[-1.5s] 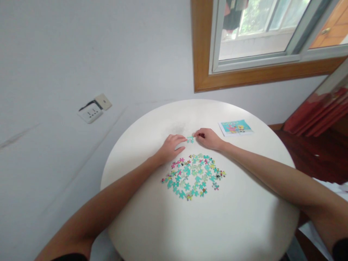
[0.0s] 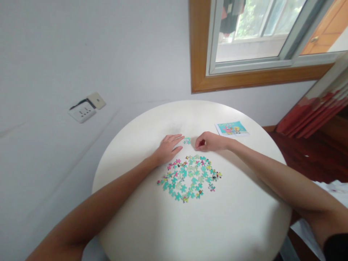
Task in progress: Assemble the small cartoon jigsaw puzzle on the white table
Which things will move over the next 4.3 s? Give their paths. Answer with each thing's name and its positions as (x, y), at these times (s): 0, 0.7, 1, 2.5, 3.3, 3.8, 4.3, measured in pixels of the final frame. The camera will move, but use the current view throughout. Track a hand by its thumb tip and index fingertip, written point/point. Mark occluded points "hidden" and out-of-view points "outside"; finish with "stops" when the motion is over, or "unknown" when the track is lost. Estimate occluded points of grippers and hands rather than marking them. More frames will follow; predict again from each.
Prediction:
pale green puzzle piece: (196, 146) (196, 153) (195, 151) (197, 154) stops
left hand: (181, 147)/(185, 138) (177, 143)/(180, 140) (178, 144)/(180, 143) (177, 146)/(179, 147) (178, 148)/(179, 149) (180, 156)/(181, 158) (178, 155)/(177, 157)
right hand: (198, 150)/(198, 152) (197, 156)/(199, 154) (196, 153)/(199, 153) (199, 139)/(197, 140) stops

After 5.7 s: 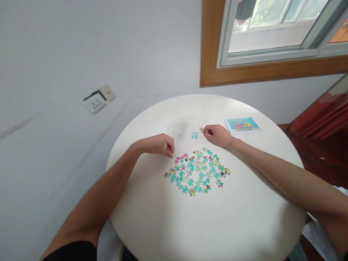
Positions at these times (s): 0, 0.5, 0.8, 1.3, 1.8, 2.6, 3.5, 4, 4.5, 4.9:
teal and pink puzzle piece: (167, 174) (167, 174) (167, 175) (165, 156) (180, 137) (185, 136) (188, 141) stops
left hand: (174, 157)/(172, 155) (171, 161)/(170, 159) (164, 176)/(164, 171) (161, 159)/(163, 157) (180, 143)/(180, 142) (186, 139)/(186, 135) (187, 140)/(187, 140) (187, 141)/(188, 140) (186, 142)/(189, 139) (187, 143)/(188, 143)
right hand: (206, 134)/(204, 135) (207, 134)/(204, 135) (207, 135)/(204, 135) (206, 134)/(205, 135) (206, 134)/(204, 135) (198, 140)/(193, 140) (196, 143)/(192, 142) stops

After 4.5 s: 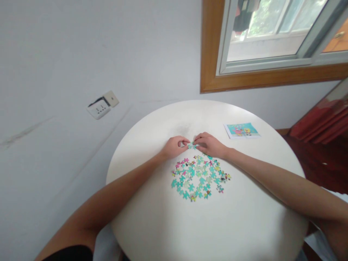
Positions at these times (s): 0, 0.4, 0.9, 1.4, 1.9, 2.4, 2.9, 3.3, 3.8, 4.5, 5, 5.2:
left hand: (187, 147)/(189, 143) (187, 148)/(189, 148) (185, 147)/(189, 148) (179, 143)/(187, 146) (183, 145)/(191, 148) (186, 146)/(194, 149) (185, 146)/(194, 147) (182, 143)/(188, 145) stops
right hand: (197, 148)/(193, 147) (197, 148)/(192, 146) (197, 148)/(193, 147) (197, 148)/(193, 146) (197, 148)/(192, 146) (197, 148)/(193, 146) (197, 148)/(192, 146) (196, 148)/(192, 145) (196, 145)/(192, 143) (206, 137)/(203, 137) stops

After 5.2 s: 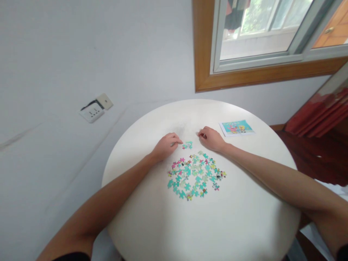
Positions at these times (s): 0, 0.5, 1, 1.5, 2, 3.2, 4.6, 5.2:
right hand: (202, 137)/(198, 138) (202, 137)/(198, 138) (202, 137)/(199, 137) (202, 137)/(198, 137) (202, 137)/(198, 138) (201, 137)/(198, 138) (201, 138)/(199, 139) (211, 152)/(212, 153)

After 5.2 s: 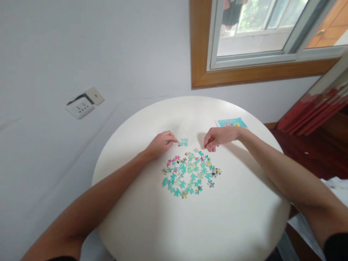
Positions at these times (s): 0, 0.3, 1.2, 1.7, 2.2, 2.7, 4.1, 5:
left hand: (172, 141)/(178, 143) (172, 141)/(178, 143) (181, 144)/(185, 144) (181, 143)/(184, 141) (177, 139)/(180, 137) stops
right hand: (207, 149)/(208, 151) (204, 153)/(210, 152) (201, 148)/(207, 146) (201, 148)/(207, 146) (201, 148)/(206, 146) (205, 164)/(203, 164) (206, 164)/(202, 167) (206, 158)/(202, 162)

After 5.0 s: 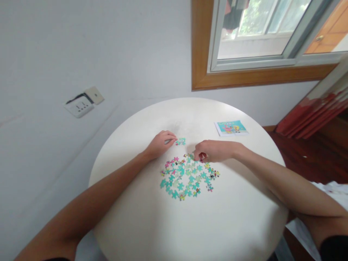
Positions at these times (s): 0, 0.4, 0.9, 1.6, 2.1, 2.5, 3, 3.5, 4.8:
right hand: (205, 160)/(201, 164) (204, 168)/(203, 169) (203, 147)/(203, 150) (205, 138)/(205, 142) stops

